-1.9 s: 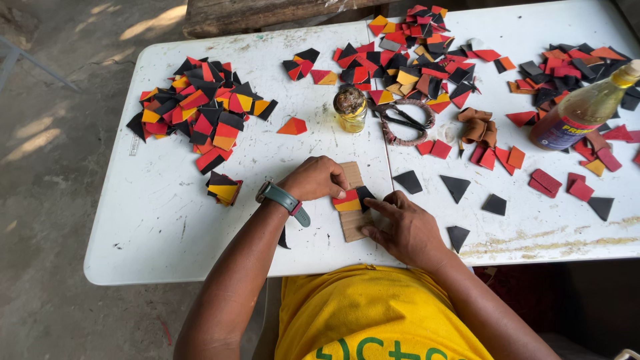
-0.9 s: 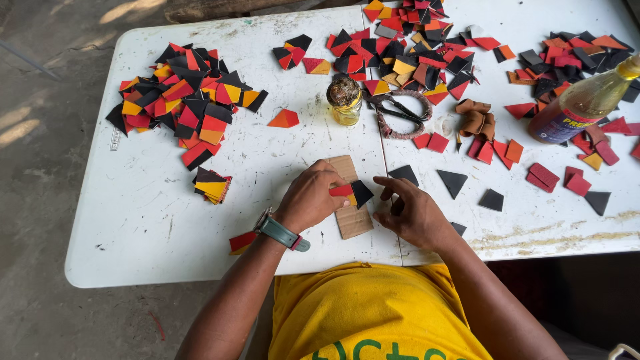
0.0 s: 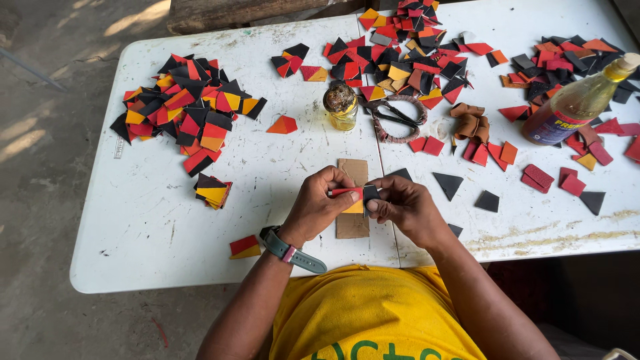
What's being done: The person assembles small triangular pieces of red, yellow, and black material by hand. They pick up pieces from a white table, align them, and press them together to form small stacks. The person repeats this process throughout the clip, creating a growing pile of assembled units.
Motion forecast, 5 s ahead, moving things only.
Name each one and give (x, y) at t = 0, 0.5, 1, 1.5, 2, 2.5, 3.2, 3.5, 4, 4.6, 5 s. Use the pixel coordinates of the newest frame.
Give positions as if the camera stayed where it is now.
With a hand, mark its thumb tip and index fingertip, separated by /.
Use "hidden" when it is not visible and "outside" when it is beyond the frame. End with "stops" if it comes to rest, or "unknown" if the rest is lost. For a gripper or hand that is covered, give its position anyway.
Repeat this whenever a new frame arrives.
red and yellow leather piece: (349, 199) (354, 196) (355, 199) (358, 203) (356, 205) (357, 204) (352, 204) (352, 204) (348, 207) (356, 211) (357, 214)
black leather piece: (370, 197) (377, 199) (386, 204) (380, 207) (379, 210) (379, 210) (376, 204) (376, 205) (373, 206) (378, 211) (379, 216)
left hand: (357, 194)/(351, 190) (361, 189)/(354, 182) (367, 194)/(360, 189) (366, 197)/(360, 191) (367, 201)/(360, 195) (369, 197)/(362, 194) (364, 216)/(358, 194) (366, 218)/(359, 196) (365, 213)/(356, 196) (365, 212)/(365, 205) (367, 212)/(366, 205)
right hand: (369, 202)/(368, 199) (387, 192)/(379, 194) (390, 192)/(381, 198) (385, 198)/(377, 199) (383, 200)/(376, 202) (379, 199)/(375, 202) (381, 217)/(378, 209) (382, 218)/(379, 211) (375, 219)/(378, 211) (380, 210)/(377, 210) (382, 212)/(378, 214)

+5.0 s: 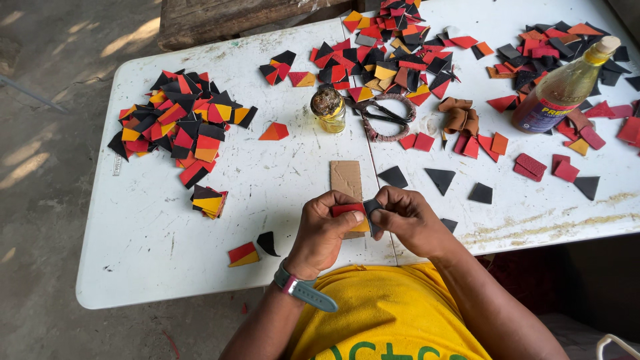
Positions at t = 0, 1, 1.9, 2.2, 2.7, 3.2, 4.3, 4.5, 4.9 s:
red and yellow leather piece: (351, 215) (351, 218) (343, 189) (352, 192) (340, 196) stops
black leather piece: (373, 215) (374, 218) (362, 183) (370, 191) (360, 193) stops
left hand: (360, 212)/(359, 205) (357, 210)/(359, 208) (344, 185)/(345, 182) (358, 188)/(353, 185) (348, 191)/(338, 180) (348, 192)/(335, 176) (348, 197)/(350, 183) (346, 197)/(344, 186) (347, 195)/(346, 187)
right hand: (375, 211)/(372, 214) (374, 208)/(369, 207) (381, 231)/(378, 213) (379, 244)/(369, 236) (369, 245)/(360, 236) (369, 245)/(360, 234) (364, 224)/(358, 193) (362, 225)/(359, 200) (364, 227)/(358, 201)

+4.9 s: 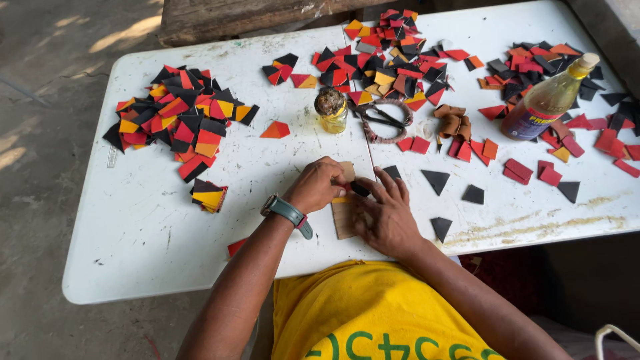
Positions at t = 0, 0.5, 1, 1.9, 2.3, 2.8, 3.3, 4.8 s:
red and yellow leather piece: (342, 195) (343, 198) (342, 196) (344, 193) (343, 195) (342, 195) (338, 194) (208, 139)
black leather piece: (360, 189) (358, 191) (357, 186) (359, 190) (358, 192) (357, 193) (352, 185) (217, 125)
left hand: (344, 193)/(343, 185) (344, 194)/(342, 185) (343, 196)/(338, 189) (343, 194)/(337, 187) (341, 195)/(337, 186) (341, 195)/(342, 182) (336, 187)/(332, 182) (207, 199)/(197, 184)
right hand: (360, 224)/(355, 198) (353, 223)/(353, 190) (358, 218)/(350, 188) (359, 216)/(355, 195) (355, 228)/(356, 212) (356, 229)/(361, 211) (356, 230)/(363, 223) (361, 227)/(357, 213)

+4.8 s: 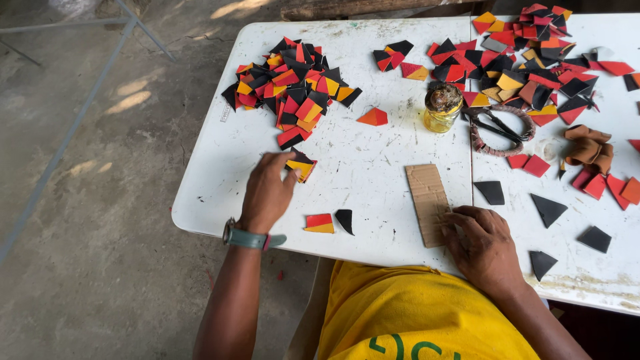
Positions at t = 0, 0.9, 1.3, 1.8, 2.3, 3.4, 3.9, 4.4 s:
red and yellow leather piece: (319, 223) (329, 210) (399, 200) (424, 201) (423, 202) (423, 207) (422, 207) (420, 201)
black leather piece: (344, 220) (382, 199) (443, 205) (454, 206) (453, 207) (452, 211) (449, 211) (450, 205)
left hand: (299, 172)/(292, 155) (339, 209)/(334, 205) (406, 199)/(405, 192) (431, 201)/(428, 190) (431, 204)/(427, 191) (431, 220)/(428, 194) (431, 221)/(426, 193) (431, 215)/(423, 190)
right hand: (447, 235)/(446, 219) (382, 203)/(385, 199) (441, 206)/(434, 202) (450, 210)/(442, 204) (447, 211)/(440, 205) (450, 222)/(438, 198) (445, 222)/(438, 200) (442, 219)/(441, 198)

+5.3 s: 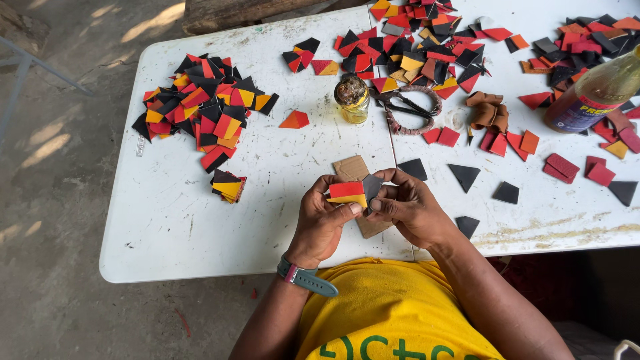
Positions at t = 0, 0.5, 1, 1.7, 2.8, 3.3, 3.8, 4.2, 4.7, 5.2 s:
red and yellow leather piece: (347, 193) (349, 199) (342, 195) (362, 190) (360, 187) (360, 188) (361, 190) (336, 165) (213, 123) (213, 123)
black leather piece: (372, 187) (376, 197) (365, 192) (377, 188) (379, 179) (376, 180) (381, 182) (349, 156) (207, 111) (207, 111)
stack of yellow and dark leather pieces: (227, 187) (227, 187) (227, 187) (227, 187) (227, 187) (227, 187) (227, 187) (227, 187) (227, 187) (244, 189)
left hand: (357, 207)/(346, 184) (364, 207)/(353, 190) (346, 200)/(347, 190) (356, 180)/(351, 184) (360, 192)/(356, 182) (360, 192)/(356, 182) (362, 194)/(356, 180) (325, 165)/(324, 160) (216, 165)/(214, 170) (253, 186)/(244, 174)
right hand: (378, 203)/(372, 178) (367, 205)/(375, 202) (375, 202)/(371, 194) (381, 223)/(381, 211) (381, 212)/(370, 180) (384, 214)/(374, 188) (379, 214)/(373, 174) (377, 216)/(375, 176) (379, 213)/(377, 187) (375, 215)/(373, 188)

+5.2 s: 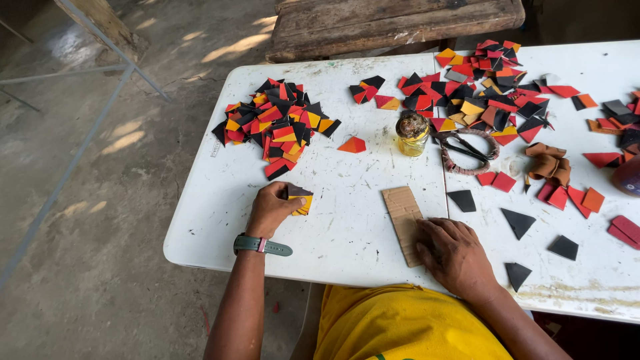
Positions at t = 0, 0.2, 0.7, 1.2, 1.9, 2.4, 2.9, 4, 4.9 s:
stack of yellow and dark leather pieces: (299, 201) (338, 206) (340, 207) (355, 210) (371, 207) (347, 205) (326, 202) stops
yellow and dark leather piece: hidden hidden hidden hidden (322, 200) (404, 219) (398, 221) stops
left hand: (304, 201)/(297, 188) (337, 207)/(332, 193) (343, 211)/(339, 201) (356, 217)/(350, 204) (319, 201)/(316, 190) (402, 215)/(401, 209) (396, 218)/(397, 209) (395, 219)/(391, 194) (395, 217)/(390, 195)
right hand: (421, 249)/(422, 222) (419, 248)/(420, 222) (415, 248)/(414, 216) (358, 223)/(353, 172) (382, 249)/(363, 216) (428, 269)/(423, 250) (420, 268)/(417, 251) (420, 272)/(417, 256) (422, 273)/(419, 258)

